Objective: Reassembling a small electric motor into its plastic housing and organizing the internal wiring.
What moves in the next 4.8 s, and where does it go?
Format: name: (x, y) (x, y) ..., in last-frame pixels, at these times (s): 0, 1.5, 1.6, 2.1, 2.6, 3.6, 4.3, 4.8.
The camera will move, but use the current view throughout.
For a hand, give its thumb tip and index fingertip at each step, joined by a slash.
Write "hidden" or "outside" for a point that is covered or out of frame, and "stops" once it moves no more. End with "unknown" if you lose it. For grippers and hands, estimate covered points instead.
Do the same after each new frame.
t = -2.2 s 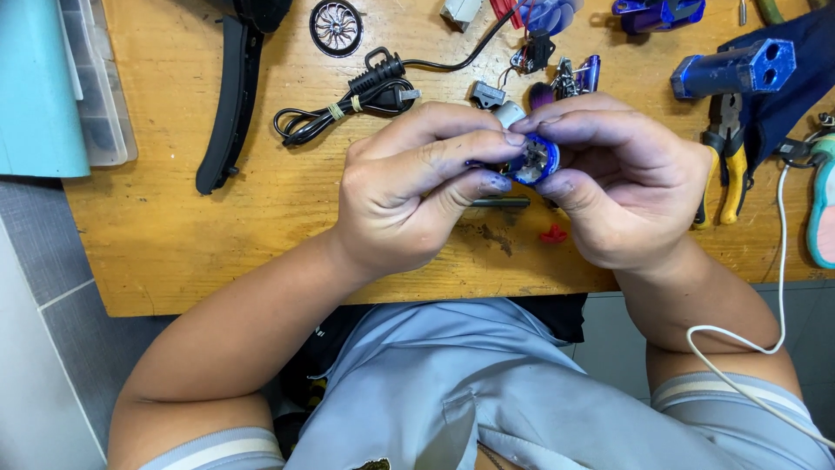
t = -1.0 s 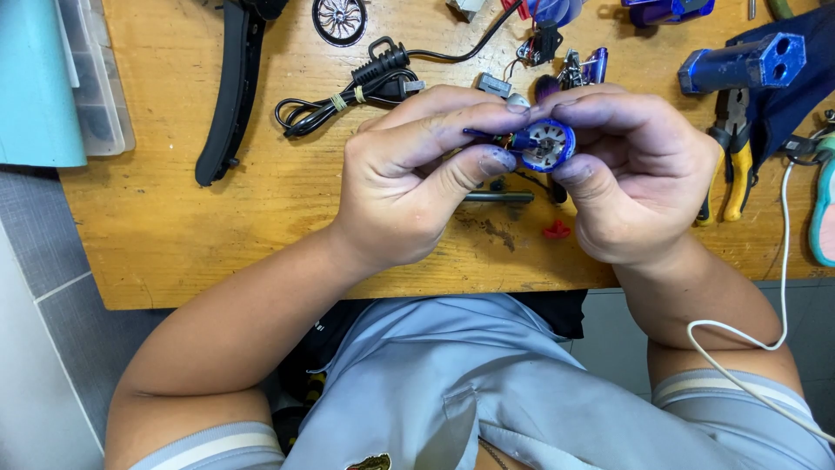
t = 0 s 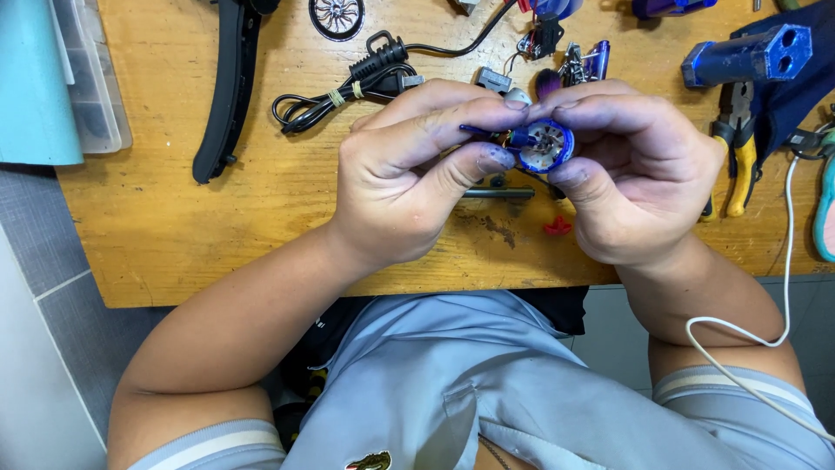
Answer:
round blue motor end cap: (547, 145) (540, 149) (542, 151) (547, 157) (537, 152) (547, 159) stops
blue motor rotor with copper windings: (514, 137) (513, 140) (517, 147) (524, 167) (513, 144) (520, 154) stops
left hand: (499, 149)/(514, 117) (501, 154)/(512, 118) (505, 159)/(515, 122) (518, 179)/(532, 140) (509, 158)/(517, 119) (517, 162)/(522, 124) (502, 177)/(508, 131) (505, 177)/(510, 134)
right hand: (564, 167)/(570, 114) (555, 175)/(558, 121) (554, 174)/(559, 123) (548, 178)/(559, 128) (536, 175)/(553, 130) (548, 181)/(563, 132) (563, 193)/(578, 141) (562, 192)/(576, 140)

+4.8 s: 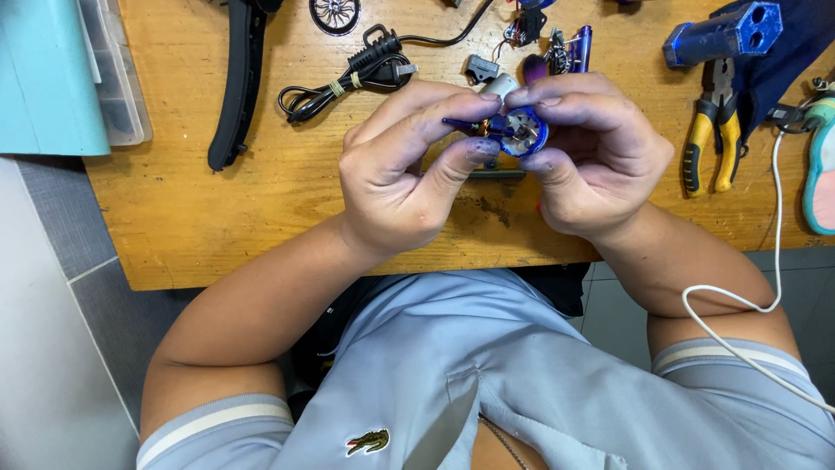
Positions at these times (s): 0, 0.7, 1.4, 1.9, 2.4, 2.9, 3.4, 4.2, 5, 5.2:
round blue motor end cap: (524, 132) (519, 136) (525, 133) (523, 136) (520, 143) (522, 145) (524, 145) (537, 145) (536, 134) (531, 117)
blue motor rotor with copper windings: (492, 127) (491, 128) (493, 130) (495, 136) (493, 137) (498, 147) (501, 146) (507, 146) (507, 132) (508, 118)
left hand: (482, 142)/(486, 104) (487, 142)/(490, 105) (484, 146)/(489, 109) (481, 150)/(491, 112) (481, 151)/(490, 112) (489, 160)/(494, 122) (493, 162)/(496, 123) (496, 159)/(505, 122) (498, 149)/(514, 107) (500, 132)/(513, 94)
right hand: (537, 157)/(549, 110) (525, 165)/(534, 116) (539, 159)/(550, 109) (535, 161)/(546, 115) (528, 168)/(540, 123) (532, 170)/(543, 121) (533, 172)/(546, 123) (551, 170)/(565, 121) (550, 156)/(555, 105) (554, 132)/(544, 87)

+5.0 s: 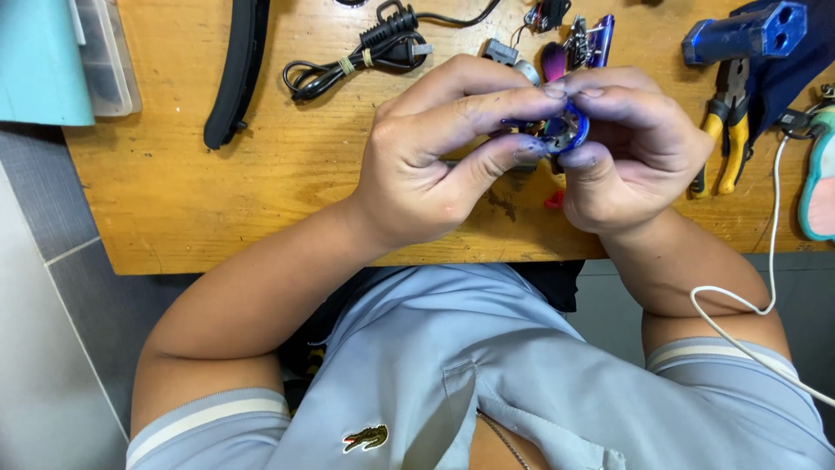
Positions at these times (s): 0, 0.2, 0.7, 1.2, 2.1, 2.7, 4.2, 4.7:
round blue motor end cap: (566, 129) (562, 112) (553, 77) (510, 58) outside (498, 7) (523, 45) (513, 34)
blue motor rotor with copper windings: (540, 127) (540, 111) (529, 87) (488, 71) outside (477, 12) (500, 52) (502, 61)
long dark metal rod: (512, 168) (512, 168) (512, 168) (512, 168) (473, 144) (516, 174) (491, 178) (491, 178)
small red plastic piece: (555, 200) (555, 200) (555, 200) (555, 200) hidden hidden (591, 143) hidden
left hand: (529, 143)/(549, 100) (531, 125)/(548, 86) (533, 103)/(537, 57) (499, 98)/(511, 19) (478, 22)/outside (482, 39)/outside (469, 60)/(502, 21) (492, 68)/outside
right hand: (577, 153)/(584, 101) (583, 129)/(573, 81) (568, 83)/(572, 51) outside (526, 172)/(491, 142) (518, 222)/(501, 208) (576, 147)/(596, 130) (586, 71)/(623, 70)

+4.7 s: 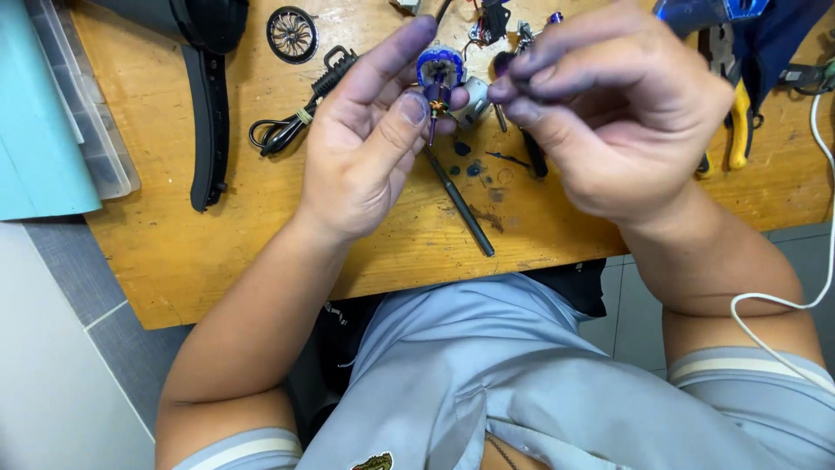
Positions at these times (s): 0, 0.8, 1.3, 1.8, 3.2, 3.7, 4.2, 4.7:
round blue motor end cap: (441, 68) (459, 114) (466, 124) (464, 135) (465, 139) (459, 138) (437, 112) (471, 114)
blue motor rotor with copper windings: (437, 95) (470, 147) (480, 153) (479, 162) (483, 164) (476, 160) (462, 125) (500, 111)
short dark metal pin: hidden (490, 127) (497, 137) (499, 150) hidden hidden hidden hidden
left hand: (421, 107)/(421, 27) (463, 175)/(428, 73) (476, 175)/(455, 104) (477, 180)/(457, 117) (490, 190)/(447, 124) (486, 182)/(445, 122) (466, 138)/(427, 102) (472, 149)/(453, 98)
right hand: (509, 95)/(543, 89) (498, 135)/(505, 130) (498, 149)/(536, 159) (502, 164)/(539, 177) (510, 178)/(580, 165) (512, 169)/(574, 165) (499, 157)/(518, 135) (528, 103)/(536, 95)

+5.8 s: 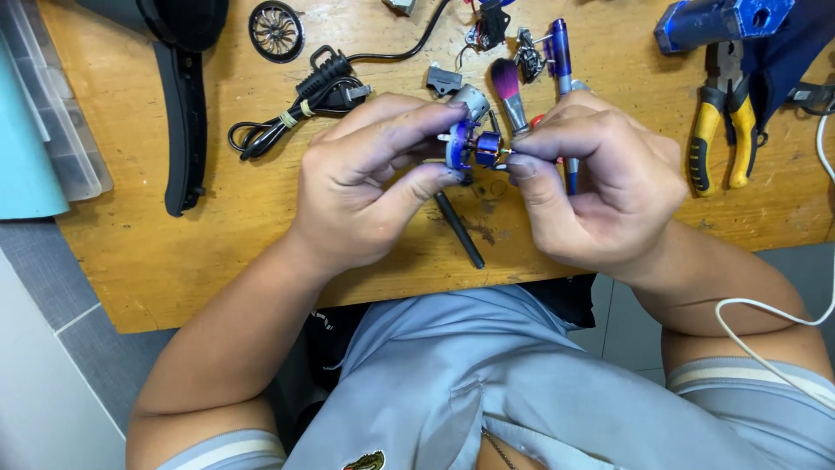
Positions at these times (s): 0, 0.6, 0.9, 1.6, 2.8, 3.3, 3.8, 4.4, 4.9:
round blue motor end cap: (458, 146) (461, 155) (461, 160) (462, 152) (364, 57) (403, 106) (437, 127) (440, 129) (444, 131)
blue motor rotor with copper windings: (488, 149) (488, 161) (489, 167) (489, 158) (389, 44) (433, 100) (462, 124) stops
silver cylindrical motor casing: (470, 103) (470, 103) (470, 103) (470, 103) (456, 122) (548, 71) (505, 118) (497, 127) (499, 125)
left hand: (455, 167)/(457, 112) (453, 175)/(455, 125) (454, 179)/(456, 131) (456, 176)/(455, 122) (356, 83)/(371, 16) (411, 136)/(394, 69) (438, 152)/(435, 89) (441, 152)/(441, 90) (445, 156)/(445, 95)
right hand: (517, 148)/(528, 142) (515, 178)/(520, 164) (516, 188)/(520, 174) (517, 171)/(522, 155) (461, 140)/(457, 93) (549, 103)/(571, 25) (500, 152)/(528, 72) (490, 162)/(523, 93) (493, 160)/(524, 92)

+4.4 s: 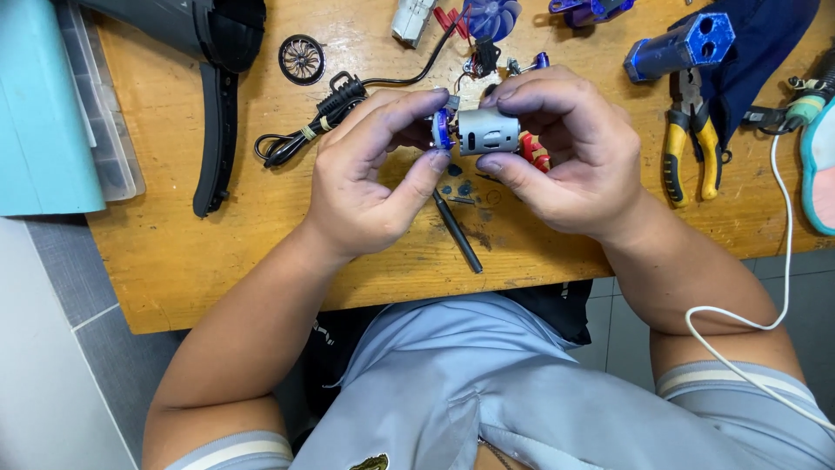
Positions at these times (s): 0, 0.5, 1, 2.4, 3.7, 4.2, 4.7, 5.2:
round blue motor end cap: (441, 131) (444, 133) (444, 134) (460, 134) (461, 136) (462, 137) (447, 133) (454, 136)
silver cylindrical motor casing: (488, 132) (490, 130) (491, 132) (493, 156) (486, 162) (485, 163) (483, 145) (495, 132)
left hand: (441, 151)/(442, 98) (445, 154)/(445, 102) (447, 157)/(446, 105) (448, 162)/(470, 114) (447, 165)/(473, 118) (448, 166)/(474, 119) (443, 159)/(455, 103) (447, 160)/(456, 103)
right hand: (482, 161)/(508, 102) (485, 159)/(509, 101) (486, 158)/(506, 99) (462, 187)/(504, 140) (459, 194)/(501, 154) (459, 193)/(502, 153) (474, 177)/(510, 119) (488, 163)/(524, 97)

